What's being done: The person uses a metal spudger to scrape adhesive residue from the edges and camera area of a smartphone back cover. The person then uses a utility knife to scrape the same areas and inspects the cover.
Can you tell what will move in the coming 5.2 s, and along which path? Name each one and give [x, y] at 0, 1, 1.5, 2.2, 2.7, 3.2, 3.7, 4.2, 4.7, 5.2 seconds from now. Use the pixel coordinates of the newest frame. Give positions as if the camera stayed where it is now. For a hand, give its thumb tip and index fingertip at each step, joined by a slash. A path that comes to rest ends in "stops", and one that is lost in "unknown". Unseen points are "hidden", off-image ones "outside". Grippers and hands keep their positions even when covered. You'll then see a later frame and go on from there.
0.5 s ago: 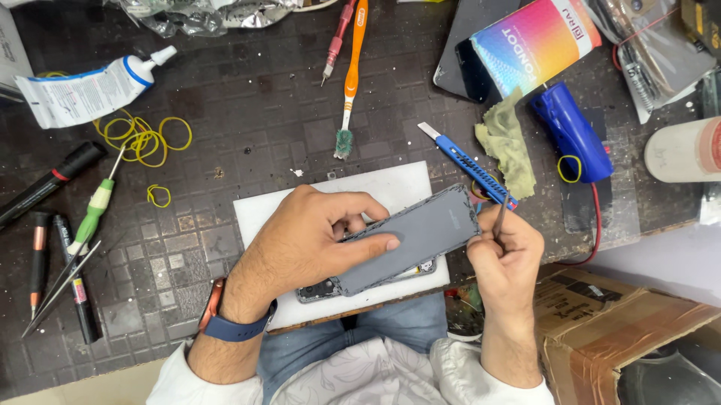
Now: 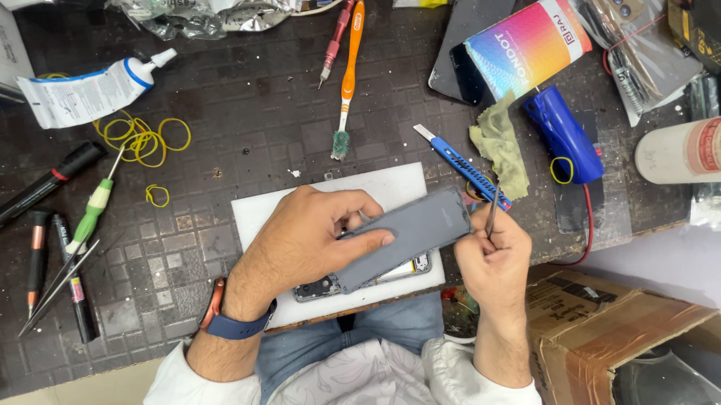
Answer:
gray smartphone back cover: [399, 239] [405, 233] [401, 243] [408, 233] [412, 231] [412, 231] [411, 230] [405, 220] [431, 212] [429, 208]
thin metal spudger: [491, 214] [495, 223] [483, 217] [260, 357] [249, 336] [267, 334] [275, 334] hidden hidden hidden
left hand: [387, 240]/[374, 224] [389, 238]/[374, 223] [391, 246]/[375, 231] [394, 228]/[364, 223] [395, 228]/[368, 221] [394, 228]/[368, 219] [394, 226]/[367, 217] [386, 217]/[368, 211] [384, 213]/[386, 202] [380, 221]/[386, 205]
right hand: [473, 236]/[475, 241] [475, 237]/[471, 232] [476, 238]/[467, 234] [262, 366]/[274, 300] [248, 347]/[254, 294] [249, 348]/[265, 296] [246, 347]/[261, 290] [358, 320]/[378, 296] [467, 225]/[460, 202] [479, 210]/[469, 208]

